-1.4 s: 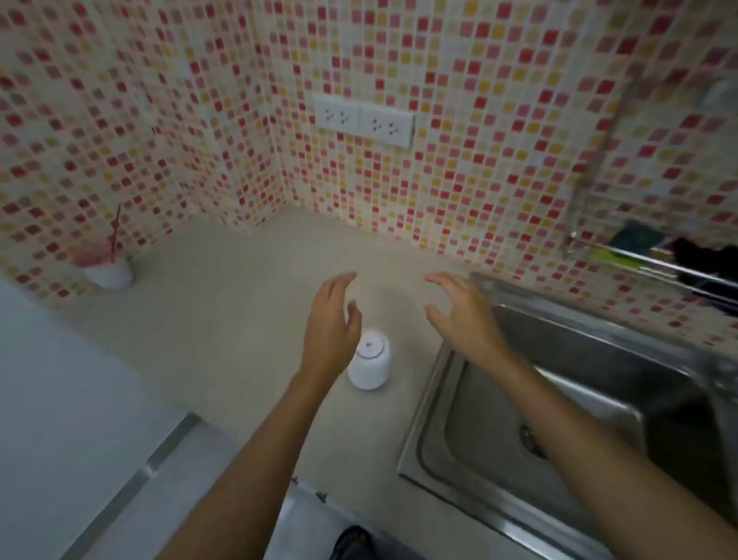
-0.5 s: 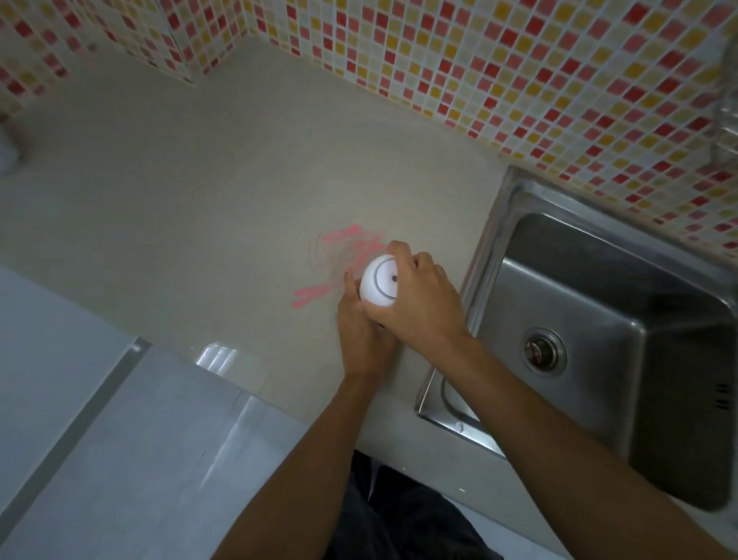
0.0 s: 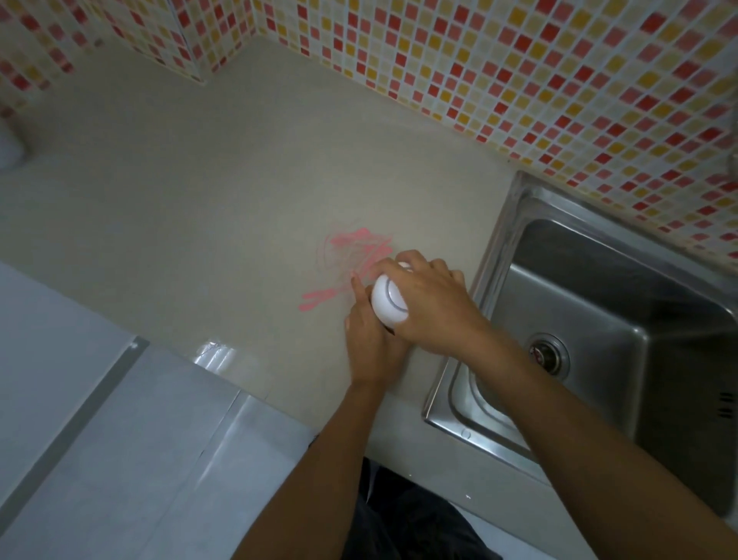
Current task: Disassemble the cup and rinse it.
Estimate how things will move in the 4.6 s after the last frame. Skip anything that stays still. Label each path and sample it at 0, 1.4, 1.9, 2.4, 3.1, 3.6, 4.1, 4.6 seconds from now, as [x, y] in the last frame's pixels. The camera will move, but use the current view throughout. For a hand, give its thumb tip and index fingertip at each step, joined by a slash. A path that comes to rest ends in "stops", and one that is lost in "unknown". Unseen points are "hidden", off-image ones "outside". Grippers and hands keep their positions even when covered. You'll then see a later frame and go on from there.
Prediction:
white plastic cup cover: [391, 299] [459, 265] stops
clear plastic cup: hidden [402, 299] [447, 342] [564, 386] [557, 392] [568, 376] outside outside
left hand: [416, 311]/[356, 268] [427, 317]/[375, 278] [473, 366]/[443, 318] [564, 410]/[561, 365] [519, 398]/[574, 363] [549, 392]/[566, 356] outside outside
right hand: [394, 319]/[376, 268] [431, 300]/[477, 253] [539, 431]/[568, 404] [616, 449]/[646, 432] [618, 450]/[649, 432] [655, 445]/[683, 430] outside outside

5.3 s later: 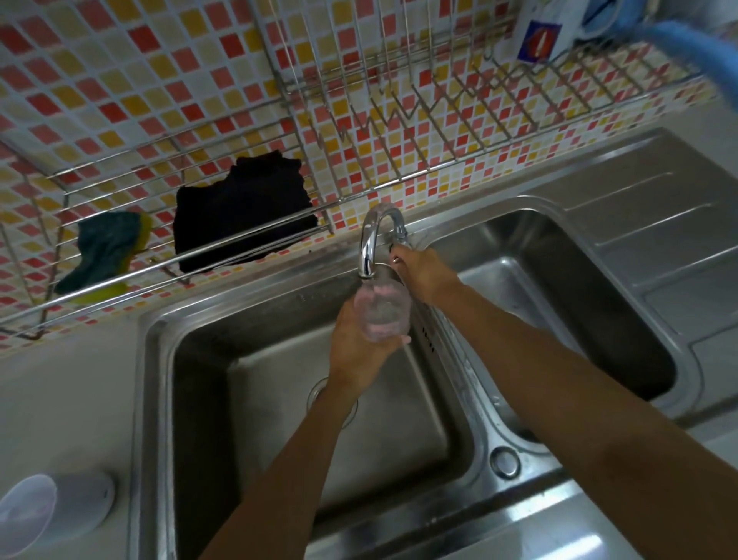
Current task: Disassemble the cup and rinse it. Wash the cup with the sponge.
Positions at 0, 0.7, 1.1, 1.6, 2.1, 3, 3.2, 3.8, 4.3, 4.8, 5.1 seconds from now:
clear plastic cup: [382, 309] [377, 308] [379, 303] [360, 349] [358, 370] [300, 411] [244, 437] [123, 408] [111, 407] [184, 408] [239, 400]
yellow and green sponge: [105, 254] [105, 254] [105, 254] [105, 254] [105, 254] [105, 254] [105, 254] [105, 269] [36, 339] [233, 404] [261, 397]
left hand: [410, 339]/[400, 294] [402, 334]/[373, 288] [402, 335]/[376, 286] [377, 380]/[358, 340] [357, 400]/[340, 354] [320, 417]/[276, 385] [275, 449]/[230, 410] [141, 439]/[101, 379] [121, 444]/[91, 379] [204, 447]/[171, 370] [252, 436]/[217, 360]
right hand: [398, 263]/[396, 261] [407, 251]/[404, 255] [404, 254]/[402, 253] [434, 349]/[438, 315] [436, 350]/[439, 317] [409, 374]/[416, 345] [321, 405]/[326, 371] [41, 282]/[99, 238] [9, 340]/outside [218, 436]/[218, 401] [280, 408]/[265, 408]

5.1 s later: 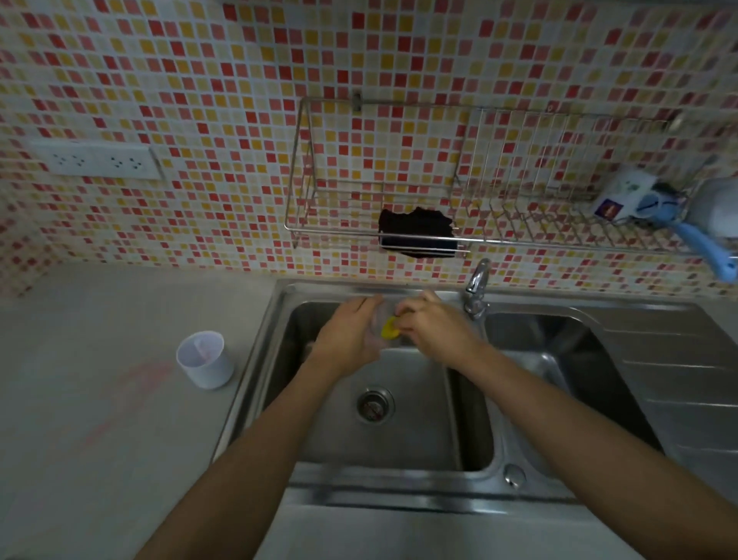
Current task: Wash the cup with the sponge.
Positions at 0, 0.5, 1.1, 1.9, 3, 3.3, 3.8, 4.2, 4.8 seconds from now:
clear plastic cup: [382, 322] [383, 343] [380, 344] [358, 323] [347, 319] [346, 320] [343, 330] [340, 331] [340, 314]
yellow and green sponge: [392, 328] [396, 352] [395, 357] [368, 330] [356, 329] [353, 334] [349, 335] [343, 346] [349, 322]
left hand: [382, 345]/[379, 297] [380, 372]/[379, 320] [382, 372]/[378, 321] [365, 346]/[364, 305] [350, 350]/[351, 297] [348, 348]/[352, 301] [345, 359]/[354, 312] [340, 358]/[350, 309] [348, 346]/[341, 289]
right hand: [404, 335]/[396, 332] [410, 360]/[397, 352] [409, 376]/[397, 357] [385, 343]/[364, 336] [362, 341]/[351, 333] [364, 343]/[347, 336] [361, 352]/[342, 347] [353, 352]/[336, 347] [361, 342]/[343, 328]

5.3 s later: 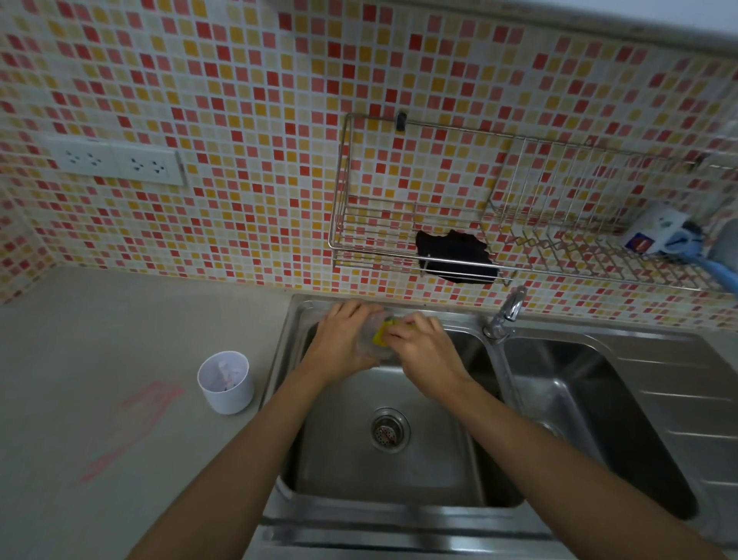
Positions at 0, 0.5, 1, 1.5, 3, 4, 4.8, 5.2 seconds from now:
clear plastic cup: [375, 335] [383, 341] [387, 341] [388, 337] [383, 337] [383, 339] [382, 337] [391, 342]
yellow and green sponge: [383, 333] [392, 352] [399, 348] [396, 348] [388, 353] [395, 340] [391, 332] [401, 343]
left hand: [383, 360]/[381, 307] [383, 368]/[388, 312] [392, 373]/[396, 319] [400, 369]/[390, 317] [390, 370]/[388, 316] [385, 365]/[392, 308] [388, 365]/[388, 310] [391, 368]/[399, 312]
right hand: [403, 356]/[384, 344] [401, 364]/[383, 357] [417, 362]/[399, 354] [418, 365]/[393, 357] [407, 361]/[383, 352] [412, 362]/[393, 347] [416, 357]/[391, 342] [422, 365]/[398, 353]

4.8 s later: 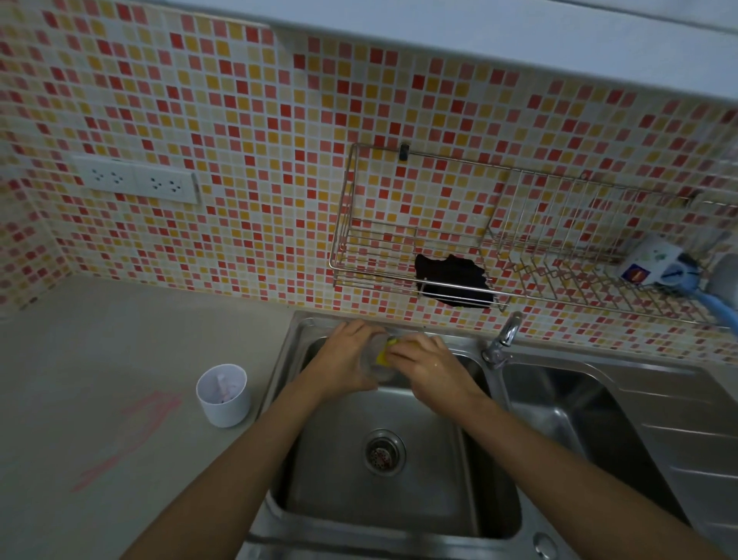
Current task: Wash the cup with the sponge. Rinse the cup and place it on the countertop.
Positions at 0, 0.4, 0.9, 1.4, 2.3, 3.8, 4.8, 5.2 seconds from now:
clear plastic cup: [377, 357] [386, 361] [390, 359] [383, 362] [381, 365] [363, 349] [497, 363] [492, 371]
yellow and green sponge: [386, 352] [395, 363] [400, 368] [402, 394] [383, 383] [381, 264] [389, 269] [389, 269]
left hand: [381, 384]/[384, 330] [384, 387]/[395, 333] [397, 392]/[393, 336] [382, 390]/[391, 335] [378, 396]/[392, 343] [371, 374]/[366, 324] [502, 390]/[501, 353] [508, 396]/[491, 362]
right hand: [410, 377]/[386, 361] [415, 386]/[392, 372] [418, 388]/[396, 371] [415, 398]/[396, 381] [400, 395]/[380, 387] [384, 251]/[380, 257] [485, 368]/[477, 366] [483, 359]/[481, 370]

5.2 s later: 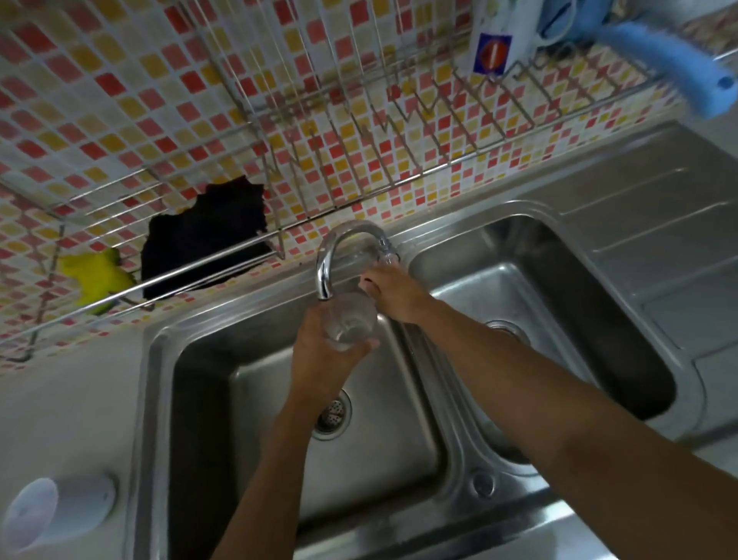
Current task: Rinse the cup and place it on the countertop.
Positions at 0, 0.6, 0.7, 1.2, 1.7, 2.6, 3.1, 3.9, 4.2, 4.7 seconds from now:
clear plastic cup: [348, 320] [359, 357] [357, 360] [362, 352] [362, 333] [307, 425] [281, 437] outside outside outside
left hand: [378, 344]/[345, 307] [386, 377]/[349, 341] [383, 378]/[350, 348] [389, 373]/[352, 336] [391, 349]/[350, 314] [323, 464]/[321, 417] [302, 461]/[318, 418] outside outside outside
right hand: [363, 284]/[369, 295] [361, 282]/[363, 288] [361, 283]/[364, 288] [357, 278]/[364, 287] [380, 258]/[380, 273] [427, 376]/[412, 345] [427, 377]/[412, 346] [275, 496]/[269, 465] [207, 515]/[207, 482] [170, 525]/[173, 489]

